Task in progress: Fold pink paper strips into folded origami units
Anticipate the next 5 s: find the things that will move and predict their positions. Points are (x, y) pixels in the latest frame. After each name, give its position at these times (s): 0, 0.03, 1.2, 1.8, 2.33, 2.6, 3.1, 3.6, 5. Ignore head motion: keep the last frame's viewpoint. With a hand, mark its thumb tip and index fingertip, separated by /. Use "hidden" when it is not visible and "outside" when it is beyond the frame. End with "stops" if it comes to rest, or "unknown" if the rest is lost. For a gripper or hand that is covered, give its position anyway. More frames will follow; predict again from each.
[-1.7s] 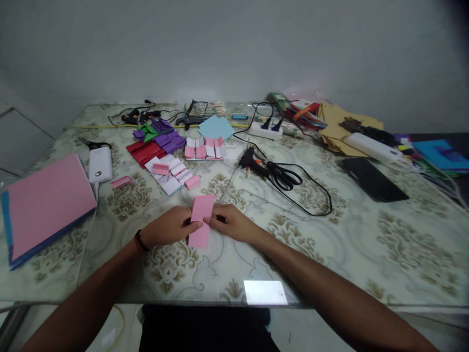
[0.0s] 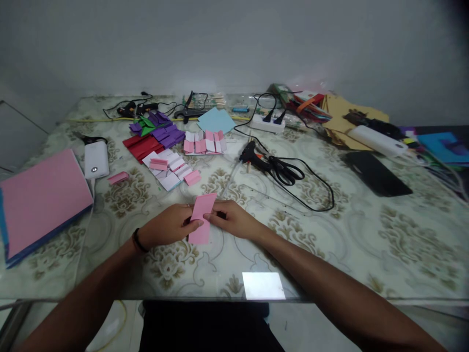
pink paper sheet: (202, 219) (202, 219) (201, 219) (201, 219) (201, 218) (201, 218) (201, 218) (201, 218) (198, 210)
left hand: (201, 222)/(192, 228) (201, 222)/(192, 228) (202, 221)/(193, 227) (201, 220)/(192, 227) (202, 219)/(190, 226) (202, 218)/(190, 227) (202, 219)/(189, 226) (202, 218)/(190, 226) (199, 210)/(192, 219)

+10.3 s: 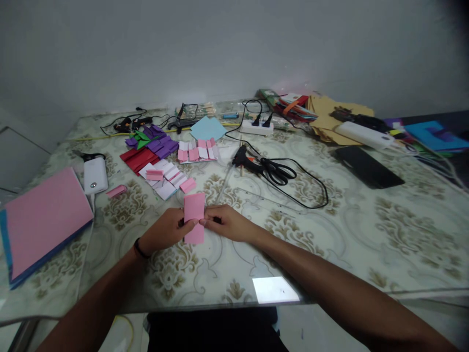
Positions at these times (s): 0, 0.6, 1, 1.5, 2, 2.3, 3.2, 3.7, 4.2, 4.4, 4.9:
left hand: (196, 220)/(185, 229) (196, 220)/(185, 230) (196, 221)/(185, 230) (197, 221)/(185, 230) (197, 220)/(186, 229) (195, 217)/(185, 226) (194, 214)/(187, 221) (191, 210)/(186, 218) (187, 206)/(183, 216) stops
right hand: (199, 225)/(210, 229) (200, 223)/(211, 229) (199, 223)/(211, 229) (199, 223)/(211, 229) (199, 224)/(212, 228) (199, 222)/(214, 227) (204, 217)/(219, 222) (201, 219)/(216, 226) (201, 214)/(214, 223) (202, 212)/(208, 218) (200, 221)/(209, 227)

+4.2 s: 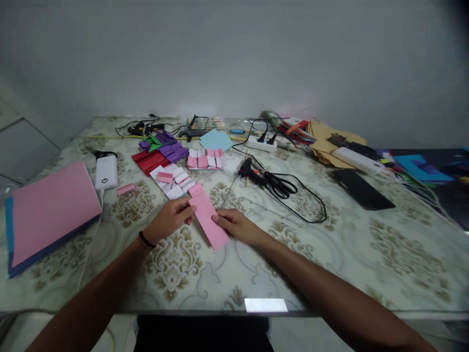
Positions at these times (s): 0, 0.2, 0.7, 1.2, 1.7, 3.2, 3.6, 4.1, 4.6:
pink paper sheet: (208, 220) (208, 218) (203, 220) (205, 217) (199, 215) (197, 210) (193, 206) (198, 204) (201, 208)
left hand: (198, 207)/(192, 217) (196, 206)/(189, 216) (196, 206)/(190, 215) (197, 207)/(189, 216) (197, 202)/(187, 209) (195, 204)/(196, 205) (193, 200)/(194, 200) (198, 204)/(202, 208) (197, 199)/(194, 209)
right hand: (211, 216)/(221, 226) (212, 214)/(215, 221) (210, 222)/(216, 230) (212, 215)/(209, 213) (206, 211)/(210, 215) (206, 204)/(207, 189) (205, 213)/(193, 203) (206, 204)/(210, 222) (206, 204)/(211, 217)

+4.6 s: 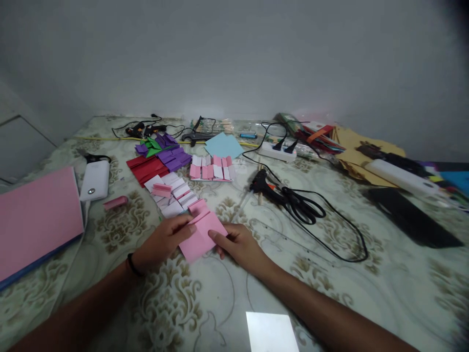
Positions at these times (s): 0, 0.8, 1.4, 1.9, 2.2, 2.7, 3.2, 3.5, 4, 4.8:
left hand: (197, 225)/(193, 236) (200, 232)/(189, 246) (198, 226)/(191, 243) (196, 228)/(197, 214) stops
right hand: (208, 232)/(214, 247) (206, 235)/(209, 243) (209, 230)/(210, 237) (206, 233)/(208, 242) (206, 233)/(210, 241) (208, 231)/(208, 236) (215, 222)/(219, 238) (213, 224)/(223, 239) (212, 224)/(219, 240) (211, 225)/(216, 244)

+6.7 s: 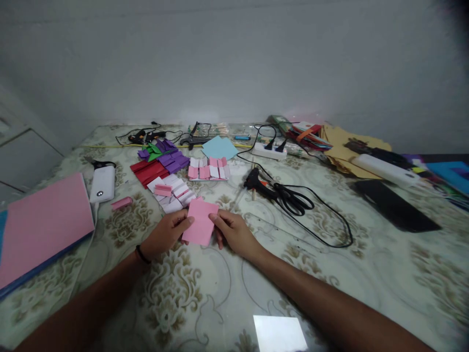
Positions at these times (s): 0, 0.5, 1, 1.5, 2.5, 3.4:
right hand: (209, 215)/(216, 231) (205, 219)/(211, 234) (204, 221)/(210, 236) stops

